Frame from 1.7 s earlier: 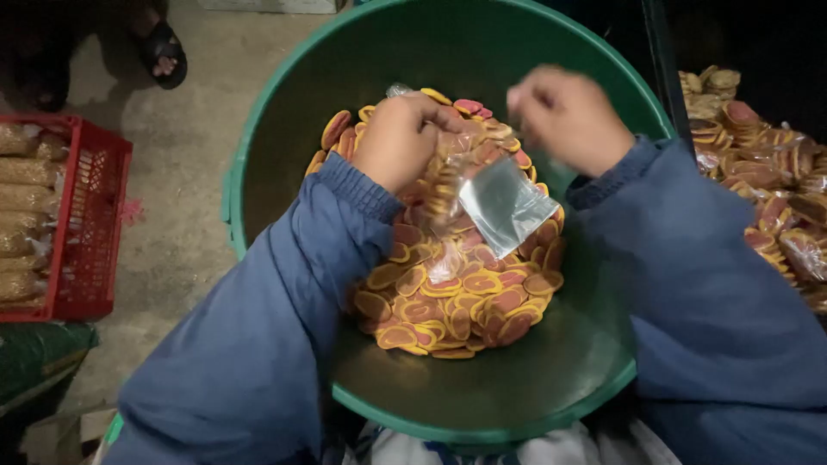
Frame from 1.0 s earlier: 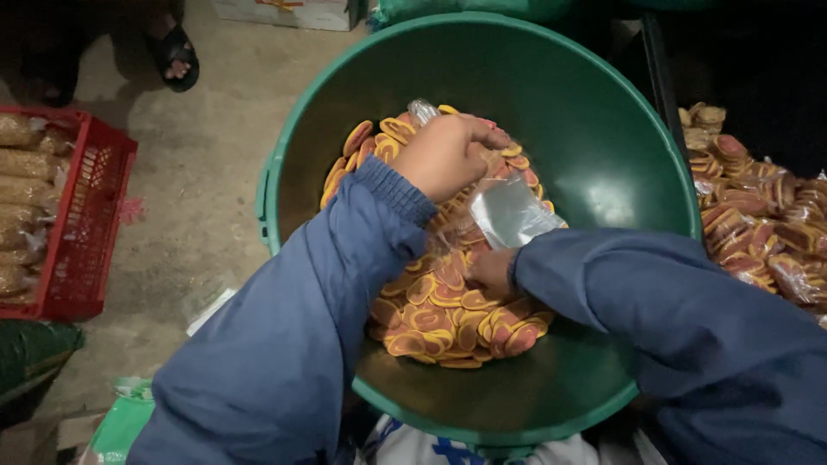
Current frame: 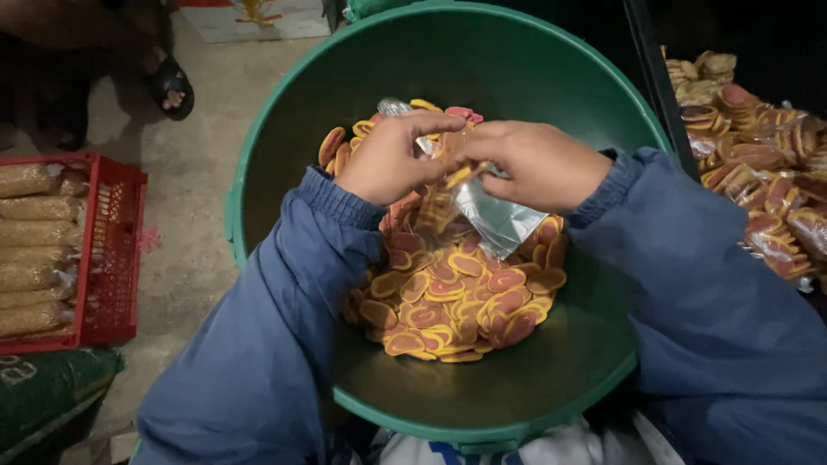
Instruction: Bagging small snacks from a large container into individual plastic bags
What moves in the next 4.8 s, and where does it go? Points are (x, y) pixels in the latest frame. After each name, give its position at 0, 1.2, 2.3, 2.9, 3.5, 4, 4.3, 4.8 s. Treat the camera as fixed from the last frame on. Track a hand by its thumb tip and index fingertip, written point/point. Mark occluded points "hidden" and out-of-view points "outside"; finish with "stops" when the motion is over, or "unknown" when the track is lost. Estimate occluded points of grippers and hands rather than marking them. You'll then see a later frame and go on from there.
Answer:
clear plastic bag filled with snacks: (442, 200) (438, 189) (489, 248) (462, 295) (468, 297) (481, 122) (425, 122) (453, 146)
left hand: (453, 164)/(478, 128) (433, 142)/(458, 116) (447, 169)/(411, 203) (441, 282)/(424, 268) (423, 274)/(401, 280) (387, 216)/(361, 218) (415, 175)/(358, 176) (446, 96)/(426, 85)
right hand: (475, 180)/(466, 168) (466, 204)/(475, 184) (575, 162)/(575, 206) (508, 288)/(527, 268) (515, 270)/(532, 270) (522, 196)/(542, 170) (475, 161)/(504, 153) (457, 79)/(450, 88)

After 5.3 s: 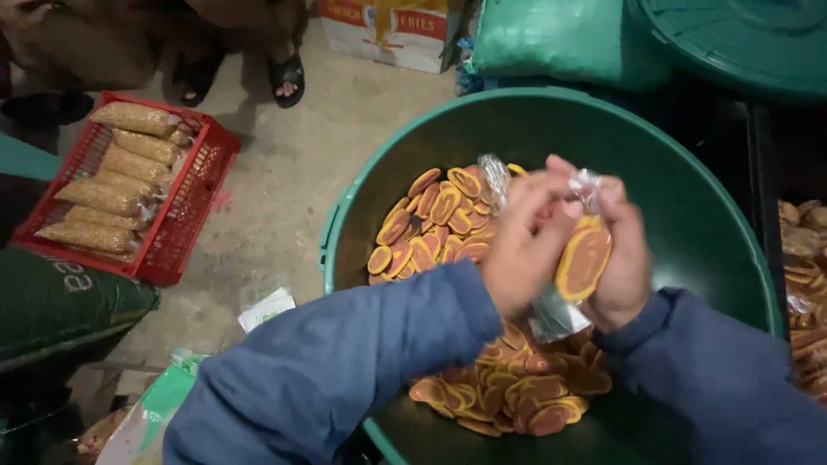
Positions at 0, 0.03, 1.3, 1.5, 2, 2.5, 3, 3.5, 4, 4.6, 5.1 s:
clear plastic bag filled with snacks: (583, 248) (576, 257) (539, 249) (542, 228) (549, 240) (529, 256) (527, 251) (538, 252) (588, 223) (540, 244) (554, 265)
left hand: (561, 215)/(560, 212) (564, 217)/(565, 214) (548, 220)/(546, 204) (537, 222)/(541, 203) (554, 216)/(566, 192) (547, 216)/(544, 199) (543, 208)/(542, 195) (536, 212)/(535, 206) (562, 224)/(559, 222) (540, 214)/(551, 202) (554, 224)/(549, 214)
right hand: (605, 189)/(584, 194) (596, 193)/(580, 197) (556, 212)/(553, 212) (556, 207)/(547, 203) (572, 191)/(568, 190) (547, 221)/(545, 199) (548, 227)/(550, 220) (549, 231)/(562, 227) (619, 183)/(613, 190) (545, 239)/(566, 242) (568, 217)/(568, 224)

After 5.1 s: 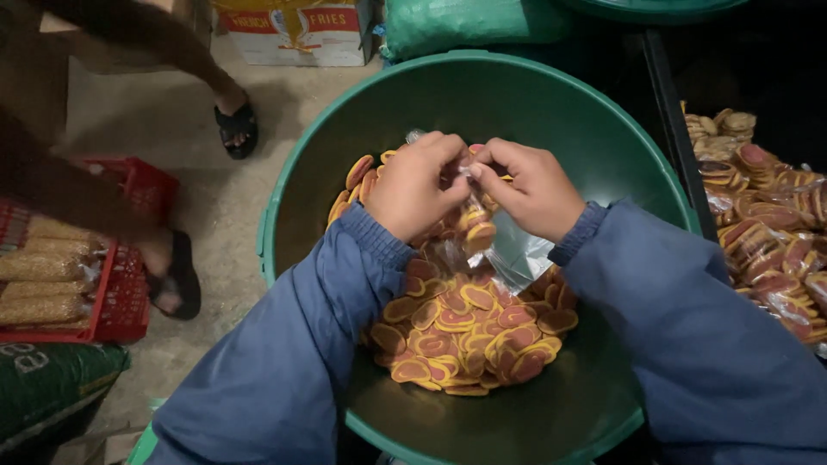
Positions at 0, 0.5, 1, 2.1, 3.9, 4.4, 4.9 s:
clear plastic bag filled with snacks: (476, 217) (463, 223) (475, 207) (469, 202) hidden hidden hidden
left hand: (468, 179)/(461, 171) (473, 182)/(462, 176) (472, 162)/(468, 152) (476, 176)/(469, 177) (437, 150)/(435, 137) (435, 149)/(430, 141) (420, 163)/(415, 154)
right hand: (474, 168)/(477, 176) (475, 160)/(473, 170) (478, 168)/(473, 157) (481, 178)/(496, 178) unknown

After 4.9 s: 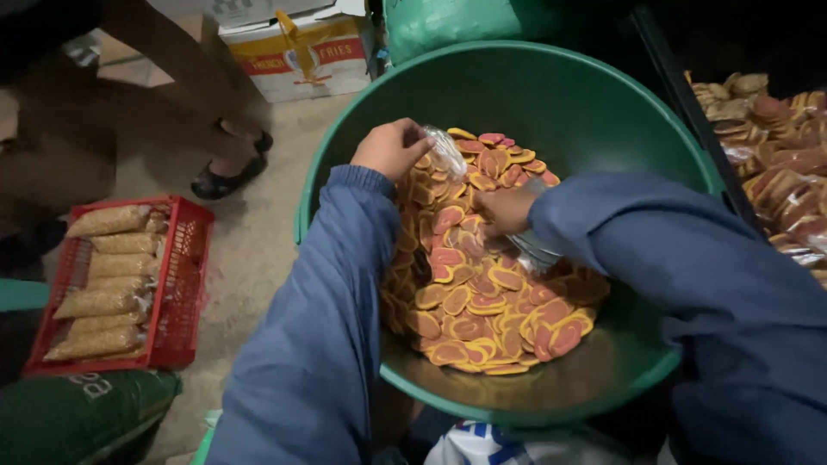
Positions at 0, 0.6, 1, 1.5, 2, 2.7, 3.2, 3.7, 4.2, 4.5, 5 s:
clear plastic bag, mostly empty: (478, 239) (477, 128) (475, 102) (484, 152) (489, 161) (491, 161) (486, 166) (454, 178) (464, 169) (466, 166) (457, 144)
left hand: (429, 144)/(423, 138) (446, 150)/(443, 143) (433, 152)/(427, 159) (480, 140)/(458, 86) (458, 134)/(459, 119) (464, 138)/(465, 132) (459, 137)/(457, 136) (463, 136)/(465, 131) (465, 139)/(465, 138) (461, 145)/(459, 148) (461, 136)/(456, 129)
right hand: (489, 242)/(488, 220) (496, 90)/(494, 94) (507, 79)/(506, 78) (487, 115)/(486, 106) (480, 132)/(480, 122) (479, 132)/(469, 115) (478, 122)/(476, 118) (476, 132)/(478, 129) (477, 125)/(477, 125) (473, 128)/(473, 127) (463, 128)/(470, 125)

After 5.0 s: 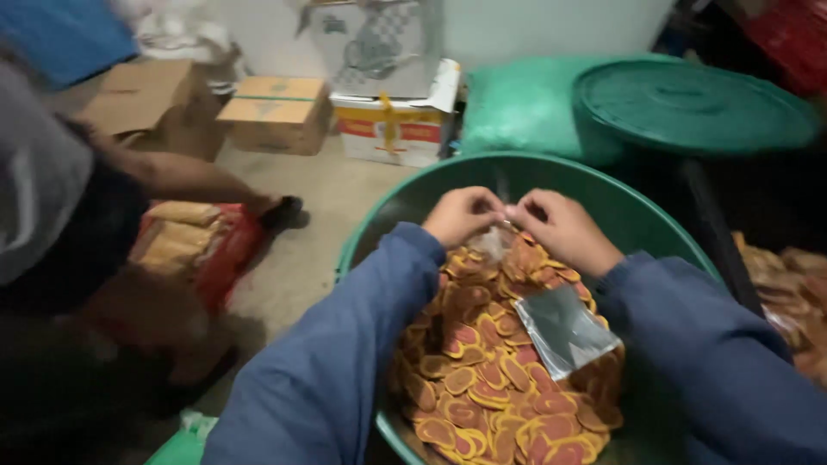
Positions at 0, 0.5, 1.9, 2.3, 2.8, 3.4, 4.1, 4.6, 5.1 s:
clear plastic bag, mostly empty: (501, 226) (506, 213) (520, 215) (528, 231) (524, 215) (528, 243) (525, 210) (523, 213) (528, 219)
left hand: (507, 223)/(504, 215) (509, 226)/(501, 220) (518, 227)/(505, 224) (508, 187)/(511, 204) (496, 171)/(491, 206) (522, 208)/(516, 219) (501, 177)/(514, 183) (500, 185)/(499, 200) (511, 200)/(492, 221)
right hand: (510, 214)/(517, 214) (517, 221)/(522, 225) (542, 203)/(549, 216) (551, 179)/(532, 201) (527, 230)/(531, 232) (548, 176)/(552, 223) (542, 209)/(536, 218) (546, 217)/(553, 228) (550, 219)/(555, 232)

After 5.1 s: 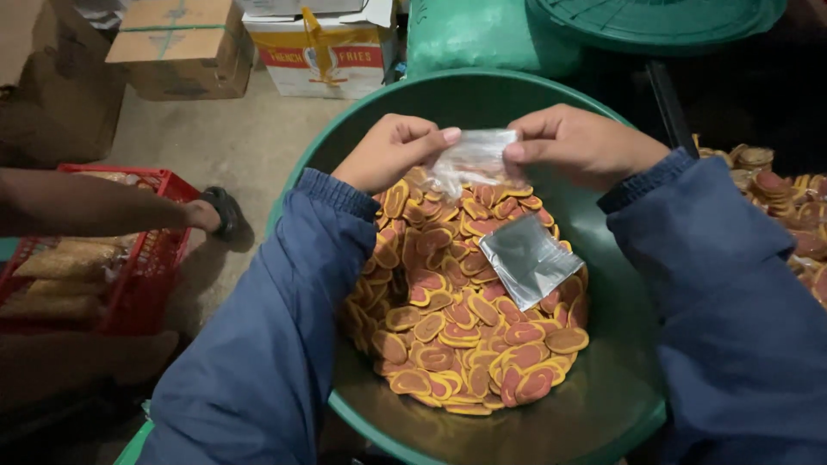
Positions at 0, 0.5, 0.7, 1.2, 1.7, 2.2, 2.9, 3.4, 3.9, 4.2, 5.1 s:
clear plastic bag, mostly empty: (476, 158) (464, 134) (463, 114) (431, 104) (434, 112) (446, 122) (439, 117) (410, 95) (424, 104) (423, 117) (417, 108)
small stack of red-and-yellow oval snacks: hidden hidden hidden hidden hidden hidden hidden (481, 92) (469, 133) (463, 136) (442, 146)
left hand: (454, 136)/(434, 164) (444, 135)/(436, 99) (435, 133)/(417, 92) (460, 125)/(456, 112) (451, 141)/(451, 115) (458, 161)/(460, 131) (457, 149)/(457, 122) (439, 123)/(436, 107) (454, 129)/(457, 120) (461, 138)/(462, 124) (454, 124)/(454, 110)
right hand: (501, 156)/(509, 172) (488, 160)/(489, 166) (488, 143)/(493, 154) (451, 163)/(443, 152) (444, 245)/(418, 232) (436, 267)/(432, 246) (423, 269)/(421, 259) (493, 103)/(496, 85) (467, 150)/(468, 127) (462, 163)/(460, 148) (465, 148)/(461, 138)

